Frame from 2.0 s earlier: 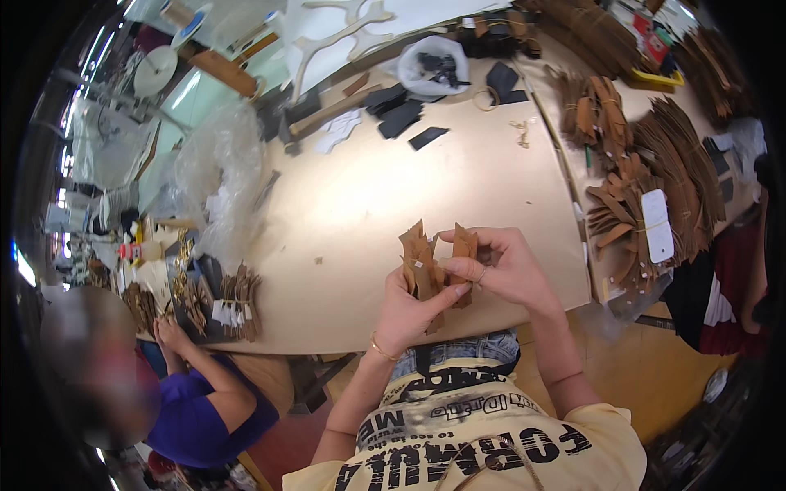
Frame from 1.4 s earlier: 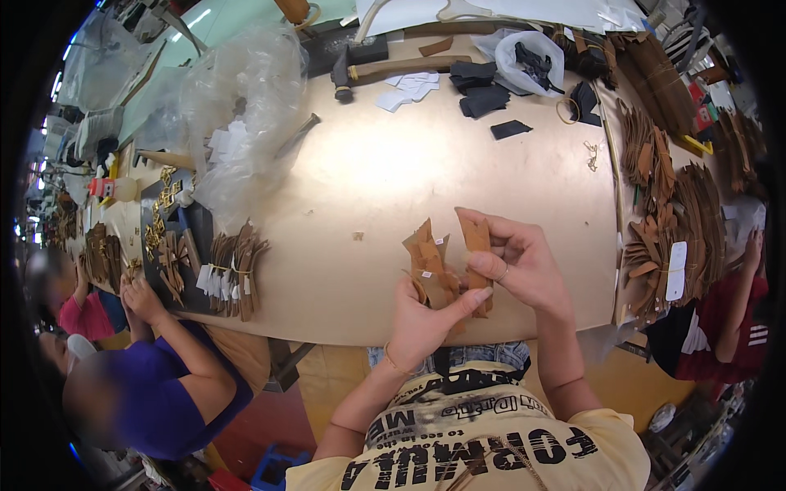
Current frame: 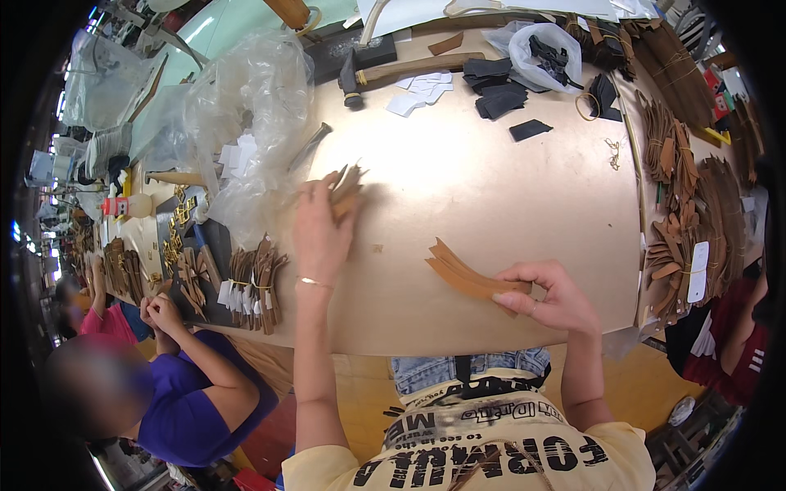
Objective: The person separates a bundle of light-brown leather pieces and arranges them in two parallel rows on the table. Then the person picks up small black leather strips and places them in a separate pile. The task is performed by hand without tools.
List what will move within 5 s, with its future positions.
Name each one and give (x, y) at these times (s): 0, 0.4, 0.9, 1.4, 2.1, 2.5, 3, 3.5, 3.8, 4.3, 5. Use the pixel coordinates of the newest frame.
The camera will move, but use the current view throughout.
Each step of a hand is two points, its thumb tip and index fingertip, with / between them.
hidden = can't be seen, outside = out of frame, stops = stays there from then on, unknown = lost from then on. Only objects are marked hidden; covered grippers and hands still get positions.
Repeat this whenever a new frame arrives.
small stack of light-brown leather strips: (476, 281) (463, 345) (470, 302) (425, 288) (466, 284) (438, 294) (472, 286) (458, 282) (425, 282) (435, 287) (454, 291)
light-brown leather strip: hidden hidden hidden hidden (503, 254) (507, 217) (504, 197) stops
light-brown leather strip: hidden hidden hidden hidden hidden hidden hidden hidden (498, 239) (516, 216) (516, 218)
left hand: (353, 206)/(331, 178) (455, 312)/(460, 272) (471, 278)/(485, 317) (437, 286)/(452, 268) (460, 277)/(452, 249) (441, 297)/(429, 251) (485, 284)/(472, 245) (476, 278)/(462, 244) (433, 277)/(417, 250) (448, 285)/(433, 252) (464, 296)/(450, 253)
right hand: (497, 300)/(491, 288) (485, 348)/(475, 328) (500, 306)/(501, 261) (476, 310)/(467, 283) (537, 259)/(537, 250) (536, 220)/(538, 210) (535, 195)/(544, 180) (490, 286)/(498, 271) (513, 250)/(513, 249) (549, 212)/(553, 196) (517, 241)/(517, 220)

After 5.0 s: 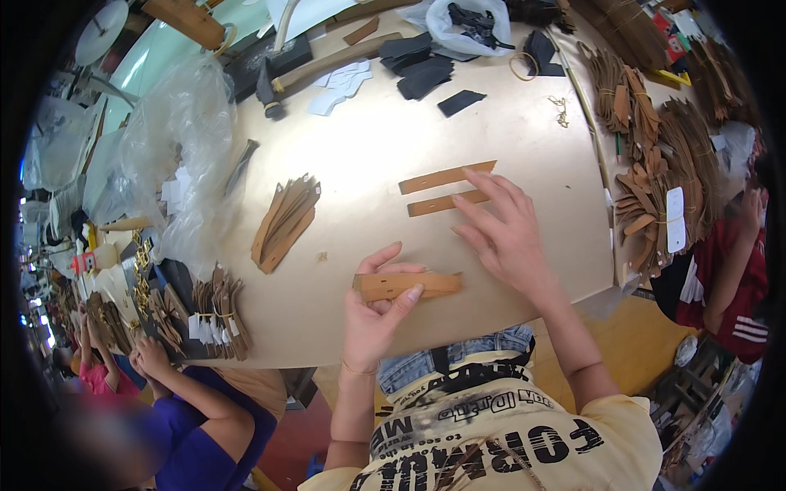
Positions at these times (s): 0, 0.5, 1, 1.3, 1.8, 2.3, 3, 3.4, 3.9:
small stack of light-brown leather strips: (408, 286) (411, 281) (375, 287) (370, 280) (378, 276) (377, 276) (393, 268) (410, 279) (412, 292)
light-brown leather strip: hidden hidden (429, 250) (416, 192) (435, 156) (443, 156) stops
left hand: (419, 290)/(398, 247) (426, 285)/(404, 245) (383, 284)/(362, 256) (378, 277)/(357, 251) (387, 275)/(367, 247) (386, 274)/(366, 246) (403, 275)/(378, 230) (417, 282)/(394, 244) (418, 282)/(389, 250)
right hand: (465, 222)/(462, 200) (460, 275)/(455, 266) (469, 241)/(470, 237) (457, 193)/(455, 187) (472, 149)/(468, 144) (465, 98)/(471, 90) (439, 229)/(434, 213) (455, 280)/(456, 269) (464, 273)/(463, 269)

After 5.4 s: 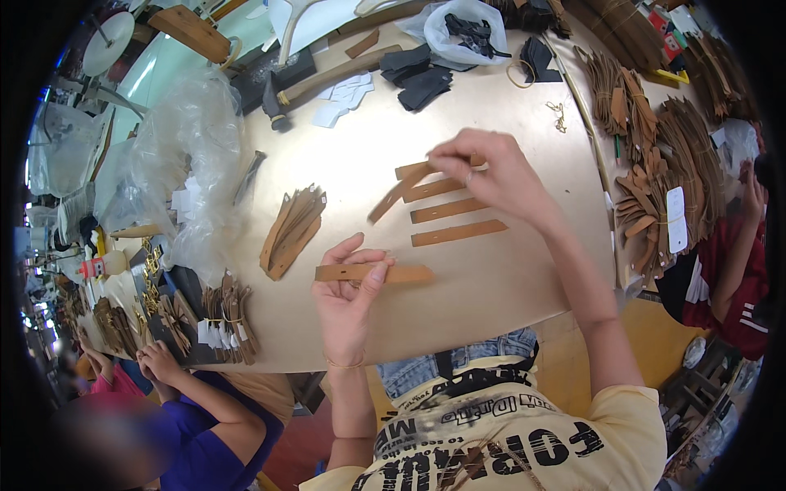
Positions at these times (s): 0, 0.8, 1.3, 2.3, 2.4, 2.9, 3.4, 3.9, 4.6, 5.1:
bundle of light-brown leather strips: (292, 231) (292, 231) (292, 231) (376, 298) (379, 298) (393, 297) (361, 117) (295, 209) (308, 268) (333, 273)
light-brown leather strip: (448, 210) (448, 210) (448, 210) (448, 210) (448, 210) (448, 210) (448, 210) (448, 210) (419, 250) (421, 266)
light-brown leather strip: (415, 169) (415, 169) (415, 169) (415, 169) (415, 169) (415, 169) (415, 169) (414, 171) (416, 206) (415, 222)
light-brown leather strip: (458, 232) (458, 232) (458, 232) (458, 232) (458, 232) (458, 232) (458, 232) (458, 232) (425, 267) (428, 282)
light-brown leather strip: (403, 188) (435, 143) (435, 143) (435, 143) (435, 143) (435, 143) (435, 143) (411, 148) (418, 182) (422, 196)
light-brown leather strip: (372, 273) (413, 268) (456, 264) stops
light-brown leather strip: hidden hidden hidden hidden hidden (446, 309) (428, 125) (419, 131) (431, 163) (430, 177)
left hand: (383, 269)/(359, 241) (415, 271)/(402, 235) (364, 274)/(349, 253) (406, 306)/(389, 281) (415, 311)/(398, 283) (428, 313)/(419, 288) (399, 130)/(380, 140) (321, 201)/(320, 195) (333, 266)/(331, 255) (363, 274)/(360, 263)
right hand: (442, 164)/(435, 159) (465, 227)/(452, 210) (494, 258)/(495, 250) (431, 298)/(424, 259) (430, 298)/(424, 254) (471, 294)/(470, 285) (462, 117)/(461, 112) (419, 167)/(423, 125) (403, 224)/(419, 169) (404, 240)/(416, 182)

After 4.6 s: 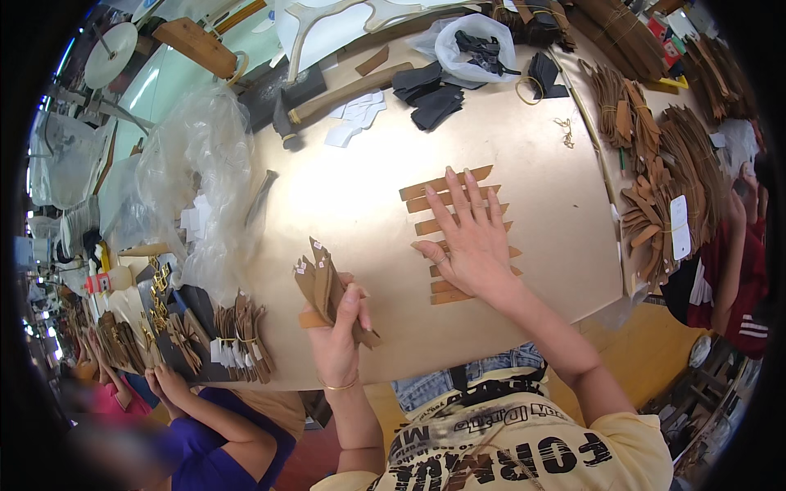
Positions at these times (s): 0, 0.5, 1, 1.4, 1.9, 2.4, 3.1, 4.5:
bundle of light-brown leather strips: (325, 288) (353, 295) (356, 303) (408, 293) (425, 287) (432, 317) (413, 294) (349, 303)
light-brown leather strip: (437, 270) (438, 284) (472, 272) stops
light-brown leather strip: (432, 226) (431, 241) (461, 233) stops
light-brown leather strip: (443, 286) (446, 300) (472, 292) stops
light-brown leather strip: (432, 201) (436, 215) (451, 213) stops
light-brown leather strip: (452, 297) (452, 297) (456, 311) (478, 327) stops
left hand: (352, 286)/(348, 275) (383, 295)/(379, 283) (386, 308)/(381, 288) (403, 291)/(430, 273) (453, 300)/(455, 278) (448, 325)/(469, 318) (460, 305)/(452, 288) (335, 286)/(361, 301)
right hand: (417, 243)/(432, 187) (419, 259)/(430, 201) (463, 364)/(451, 318) (472, 359)/(466, 310) (459, 282)/(467, 269) (448, 295)/(436, 255) (447, 285)/(441, 263) (479, 199)/(472, 199)

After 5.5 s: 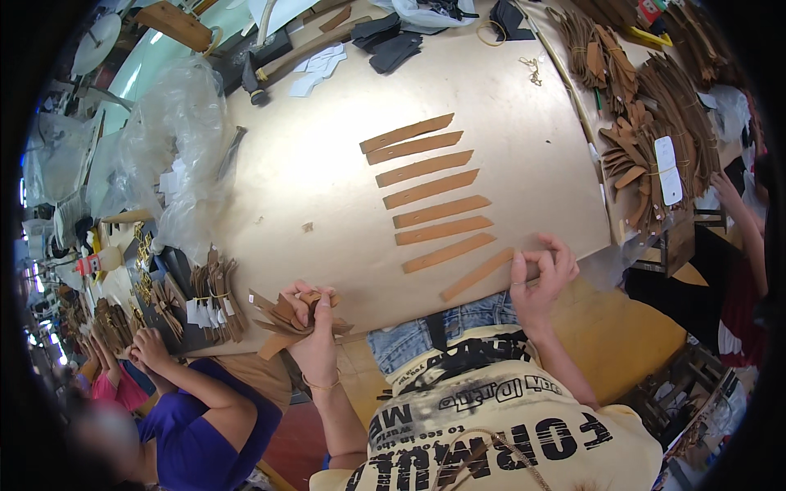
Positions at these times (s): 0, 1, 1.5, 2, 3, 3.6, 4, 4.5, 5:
bundle of light-brown leather strips: (292, 319) (335, 308) (344, 296) (337, 258) (327, 219) (349, 292) (316, 275) (368, 254) (382, 240)
light-brown leather strip: (476, 275) (447, 263) hidden hidden (450, 262) stops
light-brown leather strip: hidden hidden (414, 287) (399, 249) (411, 183) (454, 287) (453, 285) (460, 283) (460, 283)
left hand: (328, 299)/(307, 310) (385, 296)/(364, 300) (410, 300)/(376, 306) (394, 266)/(368, 262) (381, 229)/(379, 221) (391, 291)/(379, 285) (346, 276)/(351, 259) (376, 249)/(421, 221) (381, 222)/(422, 216)
right hand: (515, 258)/(525, 256) (422, 323)/(434, 268) (451, 280)/(429, 274) (423, 259)/(428, 234) (463, 173)/(453, 156) (501, 284)/(499, 269) (488, 274)/(491, 242) (417, 234)/(411, 195) (407, 226)/(392, 198)

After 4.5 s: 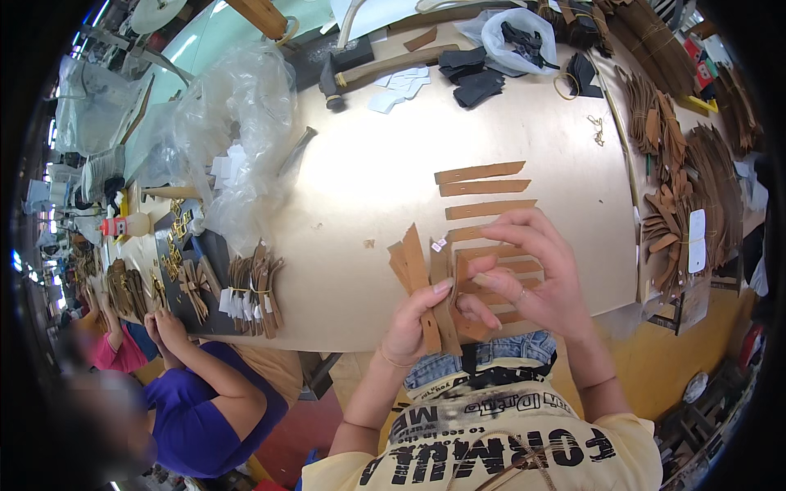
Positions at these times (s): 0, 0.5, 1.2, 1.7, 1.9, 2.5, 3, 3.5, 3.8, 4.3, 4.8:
bundle of light-brown leather strips: (430, 282) (442, 270) (378, 175) (400, 205) (414, 205) (381, 171) (362, 201) (409, 258) (420, 290) (455, 284) (448, 285)
light-brown leather strip: hidden hidden hidden hidden hidden (452, 133) (471, 134) (479, 134) stops
left hand: (442, 280)/(482, 259) (445, 253)/(482, 253) (395, 151)/(401, 155) (420, 199)/(435, 184) (441, 208)/(456, 204) (394, 149)/(417, 141) (358, 170)/(391, 166) (419, 241)/(451, 221) (440, 274)/(457, 248) (487, 289)/(486, 255) (473, 301)/(484, 291)
right hand: (486, 275)/(487, 239) (473, 264)/(467, 237) (508, 139)/(511, 139) (488, 163)/(485, 133) (460, 199)/(447, 170) (482, 126)/(481, 126) (510, 129)/(512, 128) (569, 171)/(567, 155) (505, 281)/(494, 262) (521, 288)/(502, 281) (509, 305)/(493, 289)

